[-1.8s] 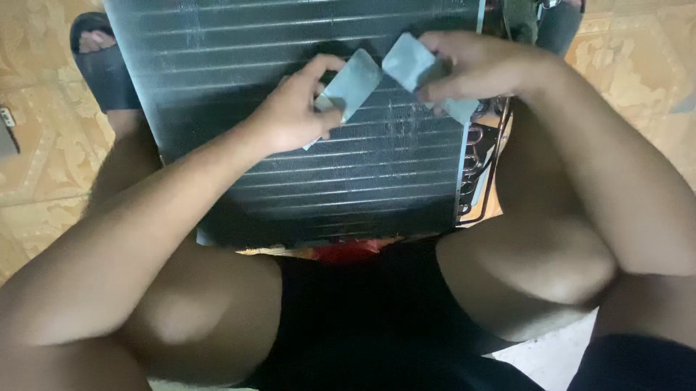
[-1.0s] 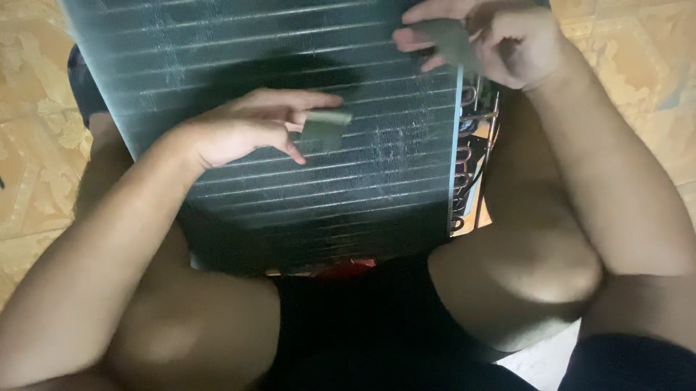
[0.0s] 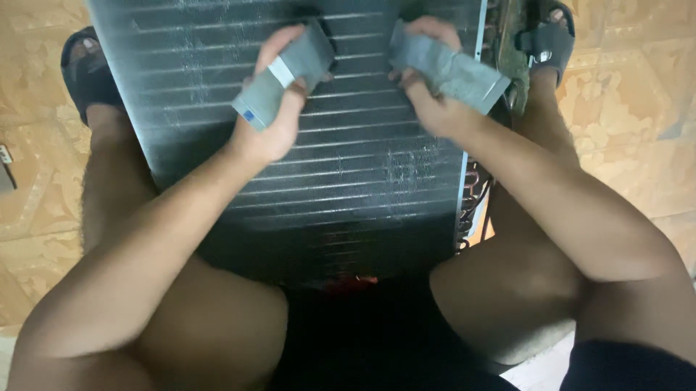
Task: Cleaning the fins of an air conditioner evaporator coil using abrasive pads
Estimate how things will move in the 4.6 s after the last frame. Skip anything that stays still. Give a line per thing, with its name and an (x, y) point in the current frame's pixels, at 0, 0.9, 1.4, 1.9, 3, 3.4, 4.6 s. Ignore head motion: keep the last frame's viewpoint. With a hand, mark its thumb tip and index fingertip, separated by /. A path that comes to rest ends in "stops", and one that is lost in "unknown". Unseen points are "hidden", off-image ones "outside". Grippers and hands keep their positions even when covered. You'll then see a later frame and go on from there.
gray abrasive pad with white stripe and blue mark: (285, 74) (336, 108) (340, 107) (341, 108) (344, 108) (340, 107) (340, 103)
worn gray abrasive pad: (448, 70) (445, 98) (447, 98) (441, 98) stops
left hand: (305, 81)/(305, 32) (349, 113)/(358, 67) (353, 110)/(362, 70) (352, 111)/(362, 71) (358, 110)/(363, 73) (357, 107)/(358, 71) (355, 104)/(357, 73)
right hand: (410, 74)/(413, 28) (405, 92)/(405, 54) (404, 92)/(404, 53) (397, 90)/(401, 55) (394, 93)/(396, 56) (397, 86)/(393, 53) (393, 87)/(389, 54)

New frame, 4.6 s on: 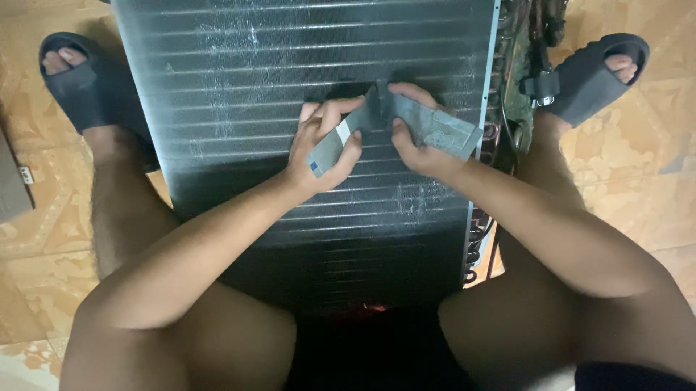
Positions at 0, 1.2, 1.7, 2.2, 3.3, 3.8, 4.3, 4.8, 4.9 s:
right hand: (392, 118)/(389, 90) (393, 123)/(391, 91) (397, 123)/(392, 90) (397, 121)/(389, 93) (406, 114)/(398, 86) (401, 115)/(394, 87) stops

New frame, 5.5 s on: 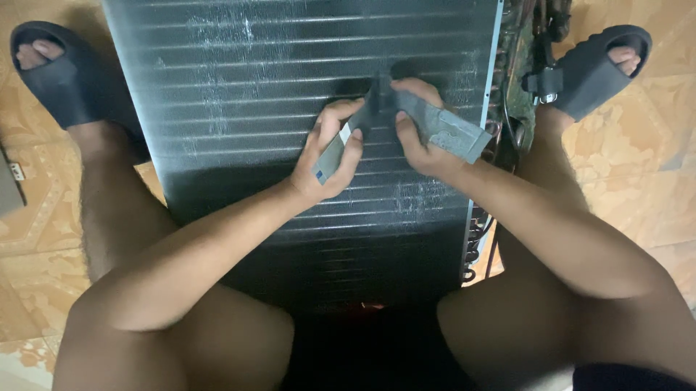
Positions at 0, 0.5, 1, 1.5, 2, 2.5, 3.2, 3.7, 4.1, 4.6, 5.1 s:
gray abrasive pad with white stripe and blue mark: (345, 135) (347, 137) (337, 131) (142, 120) (157, 108) (171, 105) (169, 107) (173, 112) (174, 111) (172, 112) (175, 118)
worn gray abrasive pad: (439, 125) (436, 126) (439, 127) (303, 77) (272, 86) (276, 76) (279, 78) (273, 83) stops
left hand: (357, 133)/(363, 108) (360, 133)/(365, 108) (348, 132)/(356, 105) (158, 121)/(157, 88) (170, 107)/(165, 75) (183, 105)/(184, 72) (181, 107)/(188, 76) (185, 109)/(189, 80) (186, 108)/(187, 78) (182, 110)/(187, 81) (189, 119)/(194, 82)
right hand: (399, 111)/(393, 85) (396, 113)/(389, 87) (396, 115)/(394, 86) (265, 83)/(258, 34) (245, 92)/(242, 39) (248, 82)/(243, 32) (249, 83)/(243, 42) (240, 85)/(234, 52) (240, 86)/(233, 49) (245, 90)/(233, 54) (242, 94)/(234, 51)

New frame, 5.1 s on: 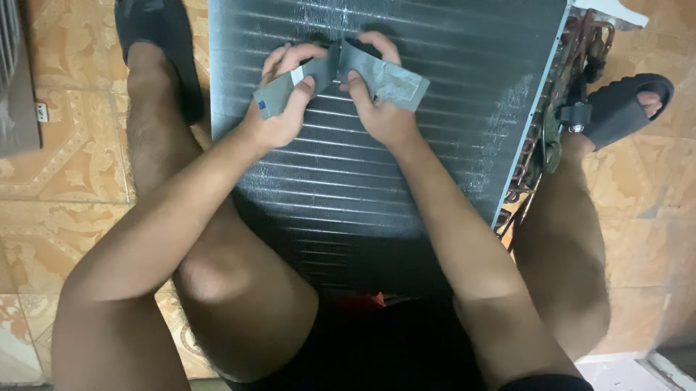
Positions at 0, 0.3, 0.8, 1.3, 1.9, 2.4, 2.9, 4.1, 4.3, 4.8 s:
gray abrasive pad with white stripe and blue mark: (295, 83) (290, 73) (294, 78) (293, 80) (283, 70) (286, 74) (288, 76) (284, 66) (276, 63) (283, 71)
left hand: (307, 86)/(323, 55) (300, 74)/(313, 42) (303, 80)/(319, 50) (303, 82)/(318, 56) (290, 71)/(304, 41) (295, 73)/(309, 49) (298, 78)/(310, 51) (293, 67)/(308, 42) (284, 61)/(298, 35) (292, 74)/(308, 50)
right hand: (352, 76)/(365, 37) (360, 70)/(375, 39) (357, 70)/(369, 40) (354, 76)/(363, 43) (357, 71)/(371, 32) (353, 70)/(362, 35) (356, 73)/(364, 37) (364, 69)/(374, 39) (358, 70)/(369, 41) (348, 74)/(355, 44)

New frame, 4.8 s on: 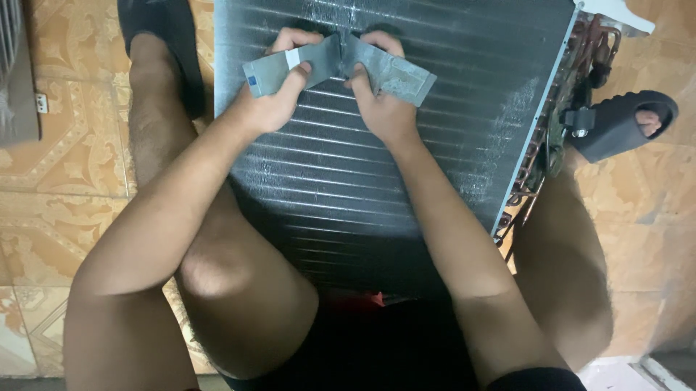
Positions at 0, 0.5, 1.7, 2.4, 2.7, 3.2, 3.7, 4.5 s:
gray abrasive pad with white stripe and blue mark: (291, 64) (291, 64) (309, 72) (306, 77) (302, 77) (302, 73) (302, 69) (312, 53)
left hand: (301, 68)/(317, 43) (300, 66)/(315, 40) (318, 72)/(326, 45) (314, 77)/(323, 52) (313, 75)/(324, 52) (314, 72)/(324, 45) (313, 67)/(322, 42) (341, 44)/(330, 29)

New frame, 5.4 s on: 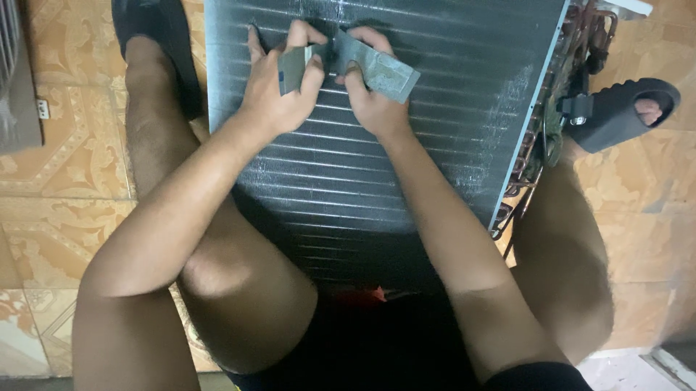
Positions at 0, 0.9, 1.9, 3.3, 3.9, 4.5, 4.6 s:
gray abrasive pad with white stripe and blue mark: (302, 66) (288, 62) (291, 65) (280, 58) (286, 61) stops
left hand: (312, 61)/(319, 42) (299, 56)/(309, 36) (301, 58)/(313, 41) (291, 52)/(302, 32) (297, 57)/(308, 36) stops

